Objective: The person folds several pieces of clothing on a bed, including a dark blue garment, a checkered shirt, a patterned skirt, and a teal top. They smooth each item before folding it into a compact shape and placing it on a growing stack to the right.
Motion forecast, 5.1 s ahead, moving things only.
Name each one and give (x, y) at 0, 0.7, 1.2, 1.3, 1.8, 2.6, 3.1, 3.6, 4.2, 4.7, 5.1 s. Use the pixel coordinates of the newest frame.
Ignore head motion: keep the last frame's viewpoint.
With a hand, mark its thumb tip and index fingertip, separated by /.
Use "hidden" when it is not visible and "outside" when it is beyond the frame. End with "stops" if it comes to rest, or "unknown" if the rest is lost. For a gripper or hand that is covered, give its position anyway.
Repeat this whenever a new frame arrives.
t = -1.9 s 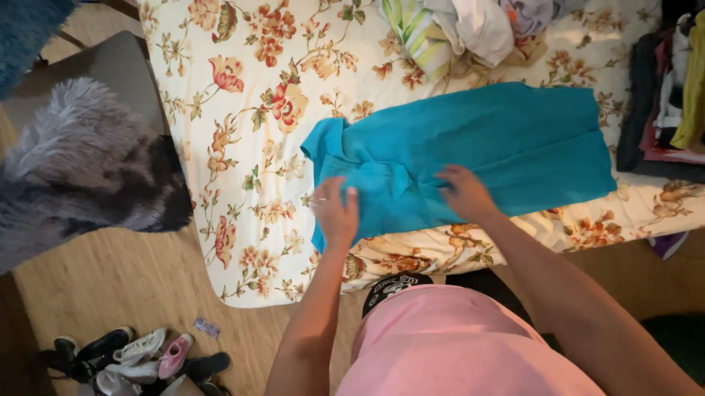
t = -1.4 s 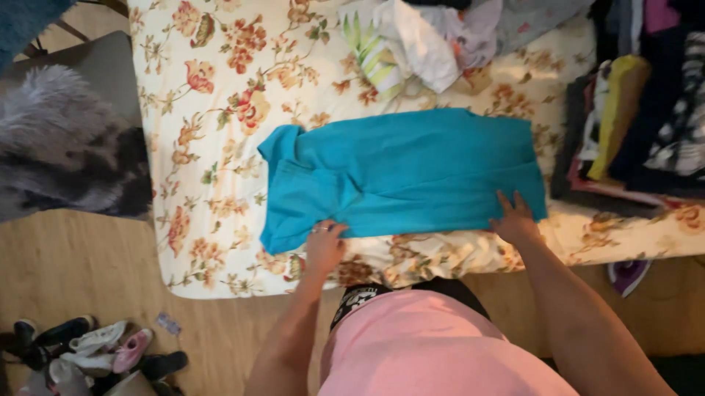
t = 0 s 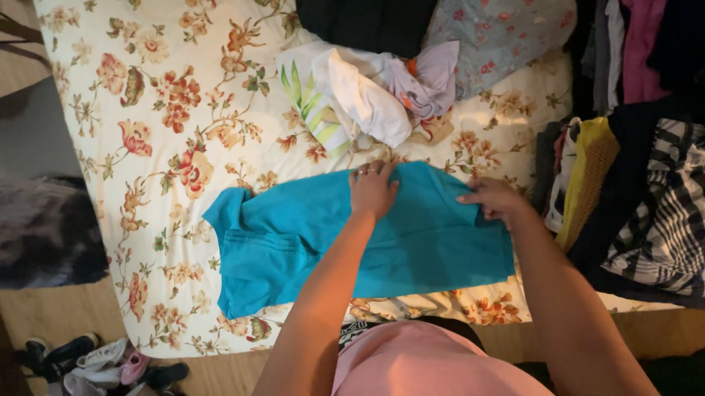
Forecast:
teal buttoned top: (369, 236) (354, 228) (356, 221) (353, 218) (366, 221) (367, 221) (363, 218) (323, 224) (335, 220) (350, 218) (352, 217)
left hand: (394, 184)/(394, 165) (243, 208)/(247, 190) (230, 197)/(222, 197) (215, 196)/(207, 192) (249, 198)/(247, 196) (248, 168)/(242, 159) (232, 146)/(217, 145) (224, 174)/(220, 164) (215, 153)/(200, 130) (230, 164)/(208, 144) (242, 262)/(231, 268)
right hand: (460, 196)/(472, 189) (432, 171)/(426, 149) (399, 180)/(392, 156) (391, 178)/(384, 154) (386, 179)/(381, 155) (377, 180)/(373, 163) (374, 177)/(373, 159) (259, 181)/(242, 144) (284, 117)/(271, 95) (394, 174)/(395, 163) (398, 236)/(395, 228)

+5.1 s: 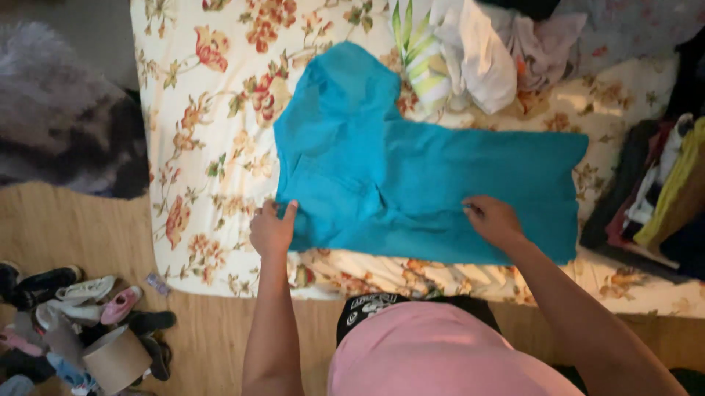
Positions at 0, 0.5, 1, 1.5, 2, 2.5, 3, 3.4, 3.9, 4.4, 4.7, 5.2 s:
teal buttoned top: (424, 181) (428, 192) (434, 190) (443, 192) (444, 199) (463, 209) (429, 212) (424, 218) (416, 223) (410, 235) (411, 234) (419, 226)
left hand: (296, 204)/(280, 209) (278, 233)/(275, 233) (346, 250)/(347, 240) (406, 165)/(418, 147) (382, 125)/(394, 110) (354, 135)/(353, 119) (331, 259)/(324, 255) (329, 274)/(326, 271) (311, 273)/(317, 269) (295, 294)/(293, 282) (296, 248)/(294, 234) (301, 219)/(294, 203)
right hand: (468, 211)/(465, 202) (440, 259)/(438, 236) (513, 261)/(528, 238) (567, 193)/(570, 180) (551, 171)/(558, 137) (574, 184)/(583, 173) (553, 238)/(552, 228) (430, 249)/(421, 234) (359, 247)/(348, 243) (362, 282)/(357, 275) (369, 253)/(367, 233) (383, 248)/(389, 222)

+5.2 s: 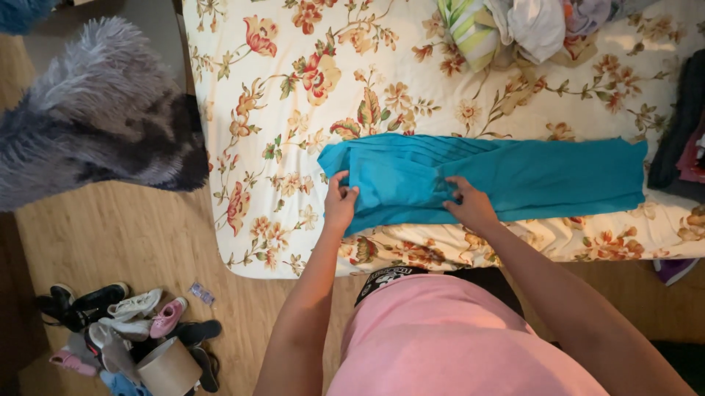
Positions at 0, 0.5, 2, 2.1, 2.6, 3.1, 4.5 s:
teal buttoned top: (479, 179) (490, 192) (429, 176) (427, 177) (431, 173) (429, 174) (428, 202)
left hand: (357, 189)/(348, 176) (384, 219)/(387, 197) (454, 197)/(440, 189) (450, 187)/(429, 186) (455, 193)/(440, 170) (362, 201)/(345, 190) (324, 182)/(332, 188)
right hand: (444, 207)/(447, 182) (462, 216)/(461, 198) (479, 213)/(482, 181) (475, 225)/(471, 187) (515, 183)/(530, 168) (502, 180)/(508, 156) (446, 195)/(453, 179)

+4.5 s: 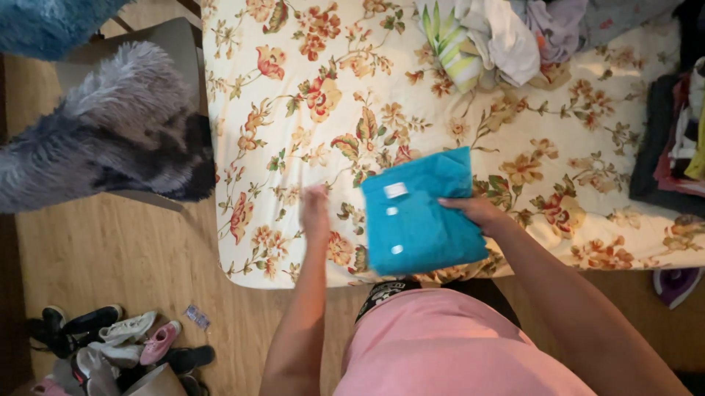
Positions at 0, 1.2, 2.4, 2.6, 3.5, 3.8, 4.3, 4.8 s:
teal buttoned top: (422, 215) (673, 163) outside outside outside stops
left hand: (322, 191)/(329, 198) outside outside outside (592, 169)/(584, 170) (522, 150)/(523, 152) (527, 100)/(529, 106) (546, 16)/(537, 8)
right hand: (438, 202)/(445, 191) outside outside outside (612, 218)/(623, 187) (571, 227)/(574, 203) (573, 158)/(574, 132) (631, 32)/(627, 11)

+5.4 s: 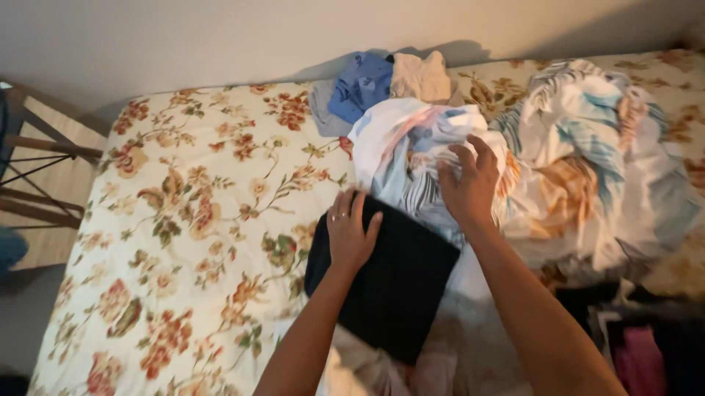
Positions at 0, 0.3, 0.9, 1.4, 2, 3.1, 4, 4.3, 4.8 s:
grey Mickey Mouse hoodie: (325, 108) (325, 108) (307, 99) (265, 326) (446, 322) outside outside stops
blue patterned garment: (361, 84) (361, 84) (339, 79) (313, 279) (519, 300) outside stops
beige garment: (421, 77) (421, 77) (403, 81) (346, 234) (583, 326) hidden hidden outside hidden
white cloth with pink and blue patches: (397, 137) (397, 137) (397, 137) (372, 172) (428, 221) stops
left hand: (382, 214)/(367, 189) (395, 228)/(391, 211) (388, 236)/(382, 220) (399, 262)/(383, 239) (437, 395)/(408, 352) outside outside outside outside
right hand: (438, 166)/(449, 150) (384, 104)/(397, 75) (359, 120)/(361, 99) (368, 316)/(368, 281) (513, 385)/(521, 372) outside outside outside outside

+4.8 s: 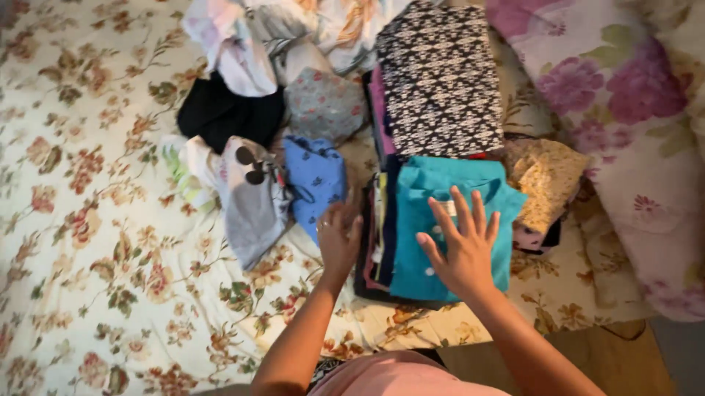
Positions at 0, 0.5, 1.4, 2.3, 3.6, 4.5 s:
grey Mickey Mouse hoodie: (251, 198) (273, 190) (186, 286) (187, 273) (211, 195) (275, 249)
blue patterned garment: (316, 181) (316, 181) (338, 189) (222, 168) (108, 150) (108, 150)
beige garment: hidden hidden hidden (255, 148) (222, 139) (222, 139)
left hand: (361, 218)/(352, 207) (306, 191)/(308, 184) (209, 246)/(212, 239) (182, 227)/(188, 216) (141, 245)/(139, 231) (188, 272)/(173, 265)
right hand: (417, 238)/(427, 203) (364, 290)/(364, 271) (356, 219)/(371, 210) (249, 182)/(250, 161) (329, 220)/(336, 212) (354, 275)/(361, 256)

